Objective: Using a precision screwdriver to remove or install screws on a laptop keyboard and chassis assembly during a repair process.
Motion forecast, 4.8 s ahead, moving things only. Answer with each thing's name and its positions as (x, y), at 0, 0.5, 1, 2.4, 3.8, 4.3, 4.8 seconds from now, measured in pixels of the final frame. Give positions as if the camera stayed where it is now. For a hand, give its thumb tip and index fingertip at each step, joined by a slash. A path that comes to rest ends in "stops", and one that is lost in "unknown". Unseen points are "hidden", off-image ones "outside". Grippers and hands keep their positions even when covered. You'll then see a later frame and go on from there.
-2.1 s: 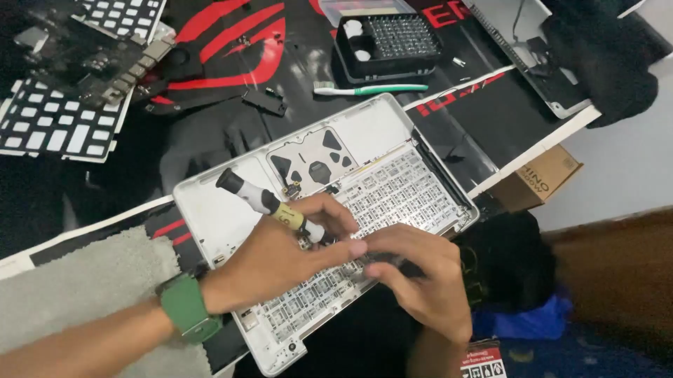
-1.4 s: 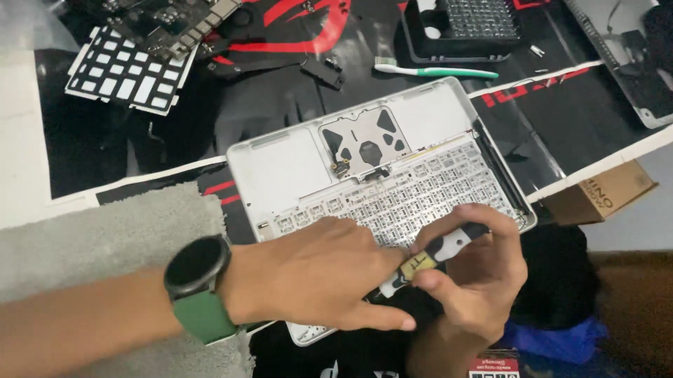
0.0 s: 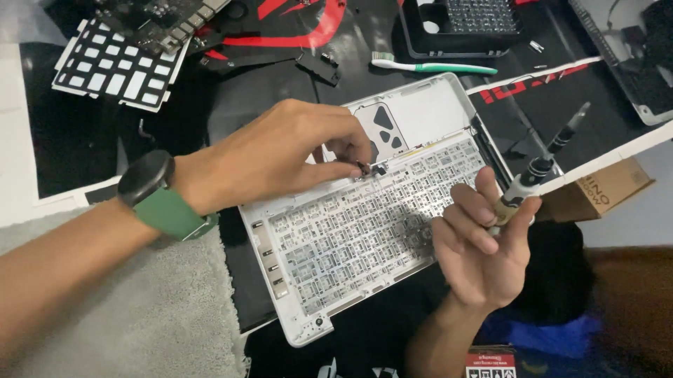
precision screwdriver with yellow tape: (517, 193) (480, 216) (475, 246) (492, 286) (475, 284) (476, 282) (470, 287)
small metal component with black cable: (363, 168) (418, 212) (419, 228) (419, 241) (420, 245) stops
left hand: (357, 179)/(361, 165) (408, 243)/(415, 226) (413, 249)/(429, 214) (411, 246)/(419, 231) (412, 253)/(417, 241) (413, 253)/(420, 240) (411, 254)/(413, 243)
right hand: (534, 200)/(483, 175) (439, 225)/(436, 201) (411, 246)/(429, 229) (425, 246)/(426, 236) (424, 248)/(423, 248) (425, 245)/(427, 244) (422, 248)/(420, 242)

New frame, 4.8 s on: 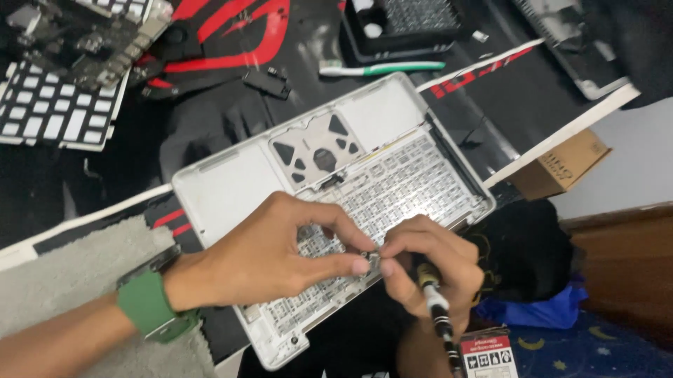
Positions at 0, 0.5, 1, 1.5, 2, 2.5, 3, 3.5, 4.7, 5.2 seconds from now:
precision screwdriver with yellow tape: (432, 290) (432, 285) (424, 285) (444, 276) (459, 250) (437, 264) (423, 273) (424, 261) (440, 249) (439, 250)
small metal component with black cable: (372, 259) (371, 257) (372, 257) (358, 214) (303, 172) stops
left hand: (369, 266)/(373, 252) (367, 261)/(370, 250) (371, 263)/(378, 252) (354, 225)/(361, 210) (303, 176)/(300, 172) (377, 270)/(387, 243) (369, 266)/(371, 268) (349, 255)/(360, 247) (350, 236)/(345, 223) (348, 236)/(347, 223)
right hand: (381, 257)/(381, 250) (379, 254)/(379, 251) (382, 251)/(384, 255) (401, 237)/(398, 243) (408, 231)/(403, 238) (382, 256)/(378, 255) (368, 266)/(367, 268) (364, 246)/(361, 249) (419, 258)/(436, 247) (416, 257)/(427, 247)

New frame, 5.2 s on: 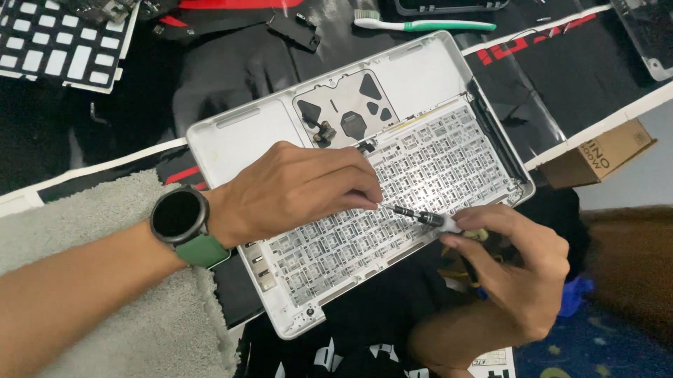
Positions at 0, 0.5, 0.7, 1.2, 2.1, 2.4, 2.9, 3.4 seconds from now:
left hand: (375, 207)/(376, 193) (375, 207)/(377, 193) (375, 209)/(376, 195) (372, 214)/(376, 197) (375, 218)/(382, 198) (376, 220)/(382, 197) (338, 102)/(355, 7) (285, 91)/(245, 10)

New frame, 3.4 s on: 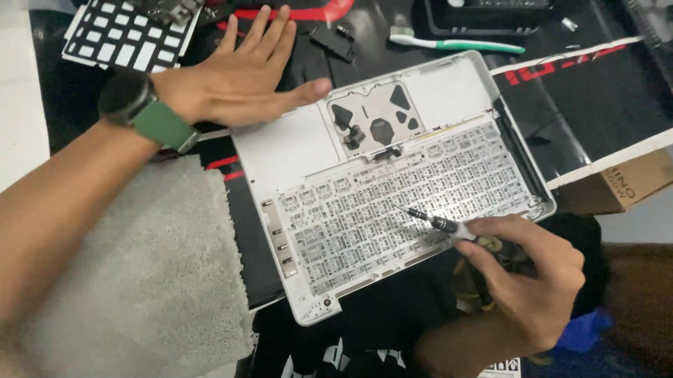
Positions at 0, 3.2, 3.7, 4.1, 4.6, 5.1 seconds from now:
precision screwdriver with yellow tape: (484, 240) (347, 168) (329, 174) (329, 154) hidden hidden
right hand: (456, 242)/(474, 229) (369, 154)/(407, 146) (355, 168)/(392, 149) (302, 144)/(320, 138) (291, 81)/(273, 33) (299, 115)/(290, 117)

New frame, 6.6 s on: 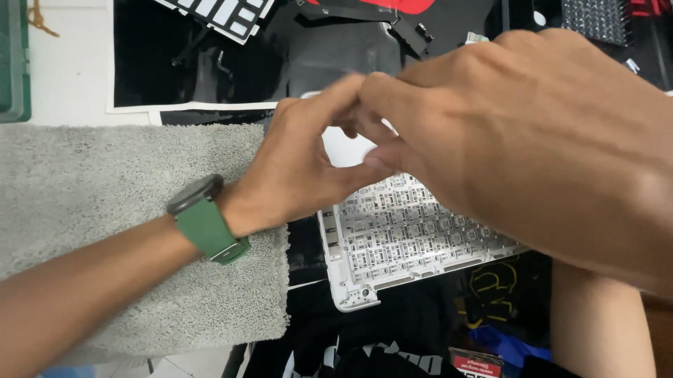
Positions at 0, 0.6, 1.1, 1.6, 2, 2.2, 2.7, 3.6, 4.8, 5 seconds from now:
precision screwdriver with yellow tape: hidden hidden hidden (391, 144) (388, 155) (396, 149) (372, 111) (353, 116) (335, 105) (339, 111)
small metal component with black cable: (411, 136) (411, 136) (411, 136) (411, 136) (411, 136) (411, 136) (419, 138) (405, 137) (379, 132) (380, 136)
left hand: (402, 165)/(395, 112) (408, 173)/(389, 99) (389, 137)/(359, 135) (402, 175)/(384, 164) (399, 180)/(381, 171) (402, 175)/(394, 158) (391, 138)/(388, 145) (396, 145)/(387, 137) (382, 130)/(368, 127) (385, 137)/(370, 134)
right hand: (387, 143)/(410, 131) (401, 137)/(379, 132) (404, 179)/(370, 159) (521, 269)/(472, 261) (530, 249)/(460, 261) (569, 314)/(489, 335) (426, 136)/(413, 132) (415, 144)/(401, 132) (417, 116)/(417, 124) (416, 124)/(418, 129)

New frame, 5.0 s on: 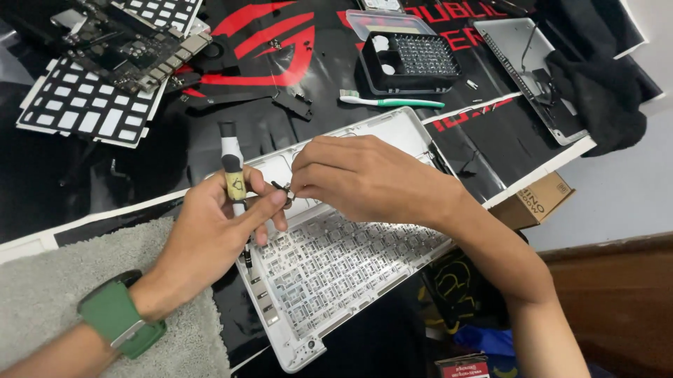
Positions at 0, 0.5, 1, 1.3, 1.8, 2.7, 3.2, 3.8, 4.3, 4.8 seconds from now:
precision screwdriver with yellow tape: (236, 186) (234, 184) (236, 183) (234, 182) (234, 184) (234, 183) (237, 186) (231, 182) (263, 206) (283, 234)
left hand: (283, 196)/(270, 197) (280, 194)/(266, 195) (283, 193)/(274, 199) (280, 192)/(269, 198) (280, 193)/(267, 196) (283, 196)/(257, 195) (286, 193)/(255, 198) (272, 177)/(269, 191) (295, 216)/(279, 194) (320, 246)/(293, 222)
right hand: (298, 183)/(303, 185) (302, 181)/(295, 179) (302, 192)/(299, 183) (295, 189)/(297, 181) (297, 190)/(298, 181) (307, 177)/(305, 184) (305, 182)/(306, 183) (334, 201)/(335, 202) (387, 252)/(386, 253) (377, 251)/(374, 253)

